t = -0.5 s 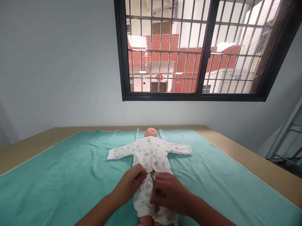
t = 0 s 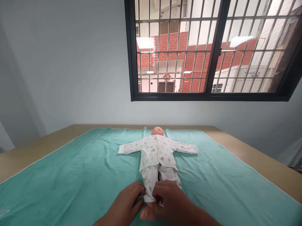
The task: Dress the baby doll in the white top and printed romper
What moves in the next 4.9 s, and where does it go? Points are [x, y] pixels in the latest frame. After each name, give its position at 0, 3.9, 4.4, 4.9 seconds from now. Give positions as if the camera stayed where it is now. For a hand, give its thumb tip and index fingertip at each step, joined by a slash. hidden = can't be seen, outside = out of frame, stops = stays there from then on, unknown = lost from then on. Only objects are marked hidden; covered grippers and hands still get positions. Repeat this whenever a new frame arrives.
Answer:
right hand: [155, 204]/[158, 205] [144, 154]/[147, 159] unknown

